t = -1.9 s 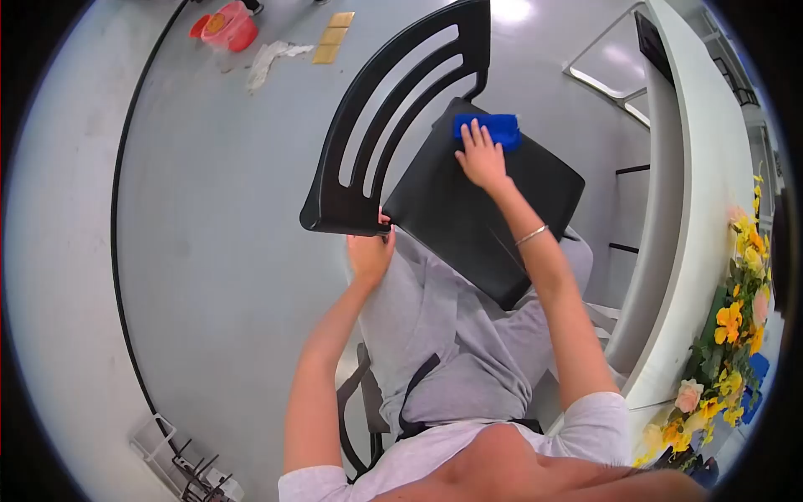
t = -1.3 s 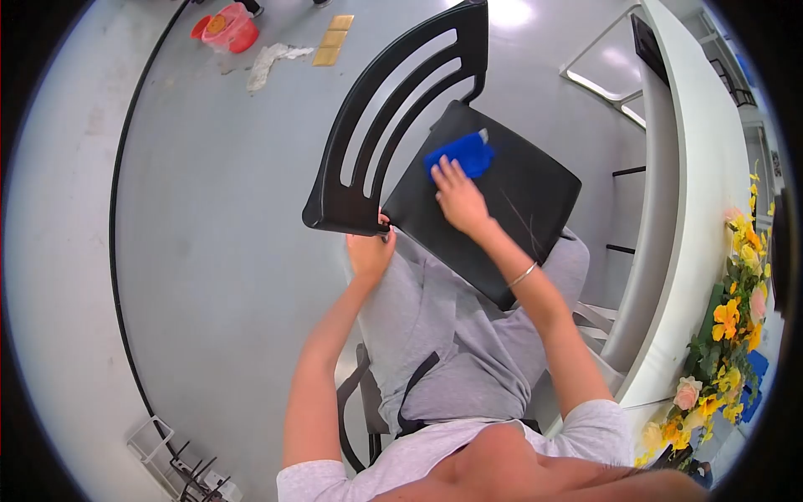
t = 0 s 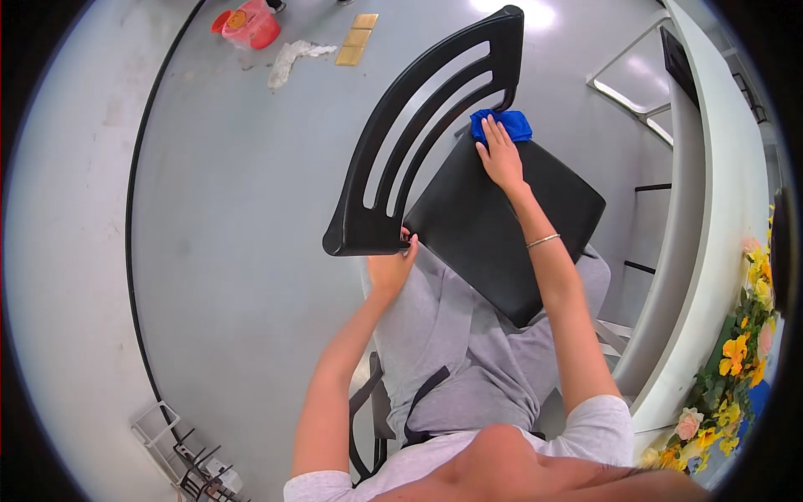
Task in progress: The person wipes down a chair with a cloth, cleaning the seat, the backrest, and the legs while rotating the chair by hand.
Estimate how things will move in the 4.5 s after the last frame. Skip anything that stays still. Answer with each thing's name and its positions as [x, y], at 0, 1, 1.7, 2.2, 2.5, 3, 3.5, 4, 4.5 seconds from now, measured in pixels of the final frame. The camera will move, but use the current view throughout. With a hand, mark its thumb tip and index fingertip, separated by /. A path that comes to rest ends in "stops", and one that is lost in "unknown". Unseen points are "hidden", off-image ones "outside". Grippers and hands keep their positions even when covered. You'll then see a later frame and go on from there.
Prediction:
blue cleaning cloth: [502, 127] [458, 230] [447, 213] [488, 117] [464, 133] [436, 212] [513, 292] [474, 249] [457, 232]
left hand: [412, 238]/[401, 221] [419, 237]/[405, 230] [418, 236]/[405, 227] [416, 237]/[403, 224] [416, 236]/[400, 222] [417, 238]/[404, 240] stops
right hand: [477, 144]/[484, 119] [455, 276]/[439, 250] [433, 255]/[422, 228] [458, 135]/[460, 127] [436, 169]/[441, 164] [425, 252]/[418, 242] [501, 321]/[498, 313] [450, 267]/[447, 260] [433, 250]/[431, 243]

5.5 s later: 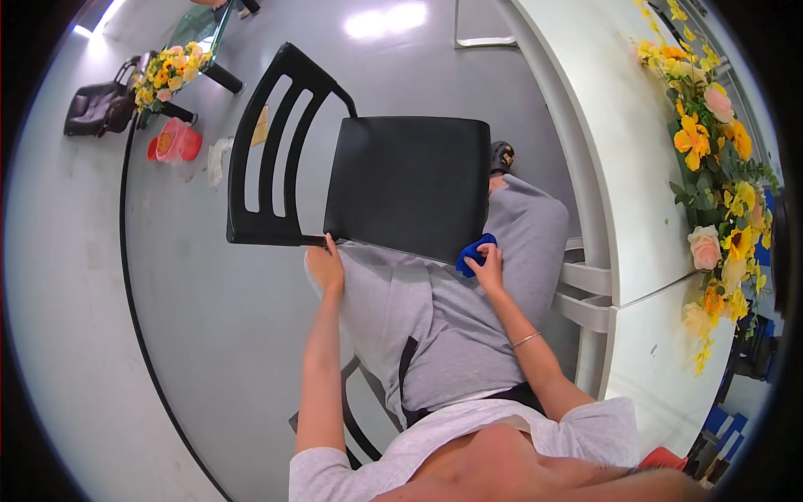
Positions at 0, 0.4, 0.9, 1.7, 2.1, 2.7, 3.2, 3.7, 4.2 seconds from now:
blue cleaning cloth: [476, 254] [481, 214] [491, 137] [474, 225] [472, 165] [463, 118] [441, 207] [444, 198] [443, 123]
right hand: [463, 260]/[479, 249] [478, 209]/[490, 206] [485, 134]/[492, 131] [452, 250]/[464, 222] [454, 191]/[458, 165] [451, 126]/[452, 109] [437, 245]/[428, 224] [440, 232]/[430, 209] [431, 150]/[428, 125]

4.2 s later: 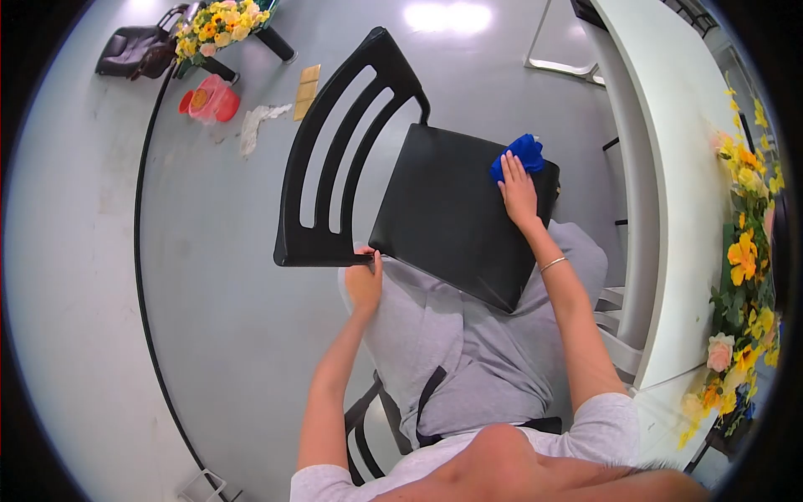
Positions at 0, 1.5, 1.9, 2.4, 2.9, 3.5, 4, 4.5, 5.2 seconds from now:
blue cleaning cloth: [519, 158] [557, 174] [475, 266] [506, 163] [502, 157] [462, 254] [478, 182] [478, 151] [487, 226]
right hand: [500, 182]/[504, 156] [546, 187]/[544, 173] [469, 302]/[461, 284] [504, 191]/[490, 168] [498, 190]/[486, 163] [455, 293]/[446, 268] [454, 220]/[460, 189] [454, 182]/[463, 153] [477, 261]/[474, 238]

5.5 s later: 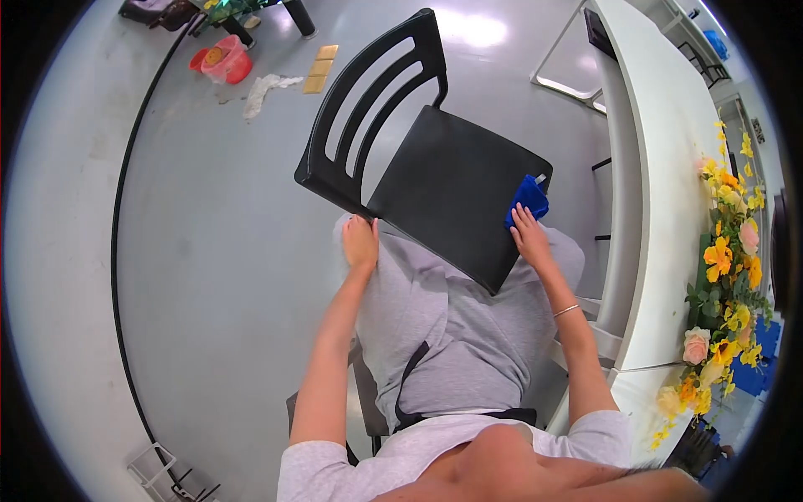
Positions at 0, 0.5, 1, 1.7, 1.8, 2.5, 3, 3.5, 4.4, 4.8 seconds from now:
blue cleaning cloth: [527, 201] [434, 219] [462, 123] [415, 200] [415, 199] [403, 176] [428, 122] [534, 160] [520, 143] [478, 126]
right hand: [512, 230]/[515, 209] [425, 259]/[420, 235] [445, 146]/[447, 125] [403, 245]/[400, 215] [403, 244]/[399, 214] [392, 221]/[390, 189] [419, 149]/[416, 131] [520, 180]/[521, 166] [508, 144]/[512, 138] [471, 129]/[472, 117]

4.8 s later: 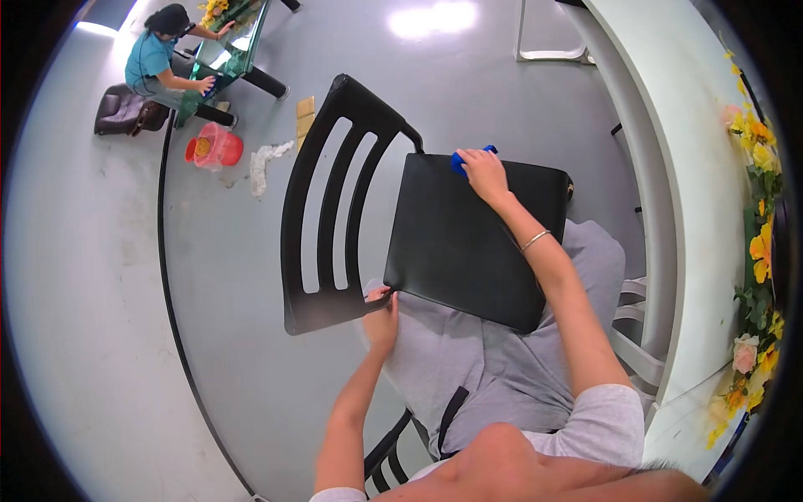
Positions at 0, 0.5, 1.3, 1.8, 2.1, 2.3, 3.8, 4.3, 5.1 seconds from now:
black slatted-back chair: [442, 231] [441, 236] [462, 265] [458, 260] [456, 253] [447, 243] [404, 222] [462, 231] [484, 291]
blue cleaning cloth: [470, 158] [557, 178] [542, 290] [523, 296] [520, 297] [518, 295] [501, 254] [558, 241] [576, 270]
left hand: [394, 295]/[386, 291] [397, 296]/[389, 293] [317, 300]/[309, 293] [300, 254]/[281, 239] [290, 248]/[278, 233] [272, 243]/[260, 233] [248, 253]/[247, 254] [303, 282]/[302, 279] [355, 379]/[327, 352]
right hand: [464, 165]/[461, 151] [546, 201]/[548, 179] [525, 317]/[528, 297] [511, 324]/[506, 305] [511, 328]/[506, 309] [513, 323]/[510, 310] [522, 245]/[511, 244] [584, 234]/[571, 233] [603, 265]/[593, 258]

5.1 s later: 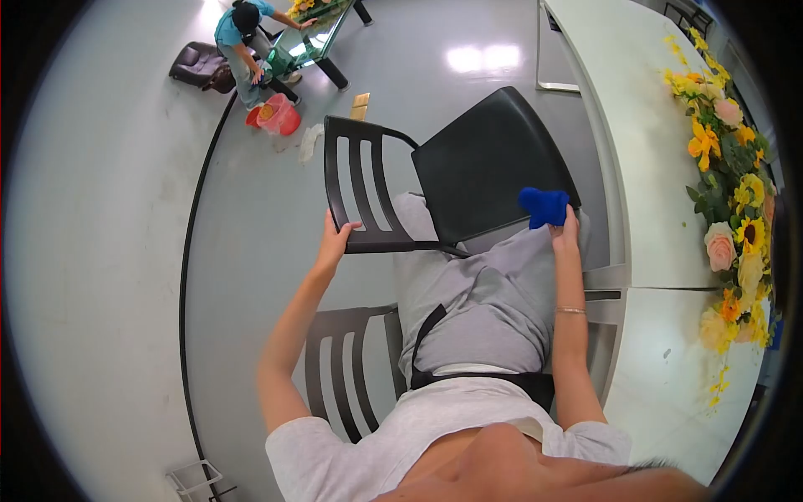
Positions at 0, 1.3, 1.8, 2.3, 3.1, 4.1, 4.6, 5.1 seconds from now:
black slatted-back chair: [458, 182] [430, 169] [432, 166] [439, 170] [436, 176] [440, 175] [434, 173] [428, 173]
blue cleaning cloth: [545, 207] [394, 214] [402, 218] [402, 221] [380, 213] [367, 209] stops
left hand: [348, 224]/[333, 207] [342, 216]/[330, 201] [344, 214]/[330, 197] [342, 213]/[333, 198] [343, 213]/[336, 199] [336, 214]/[332, 204] [337, 211]/[334, 202] [349, 250]/[345, 237]
right hand: [567, 202]/[560, 200] [397, 219]/[390, 212] [399, 239]/[397, 222] [407, 237]/[397, 224] [382, 235]/[372, 224] [363, 230]/[352, 217] stops

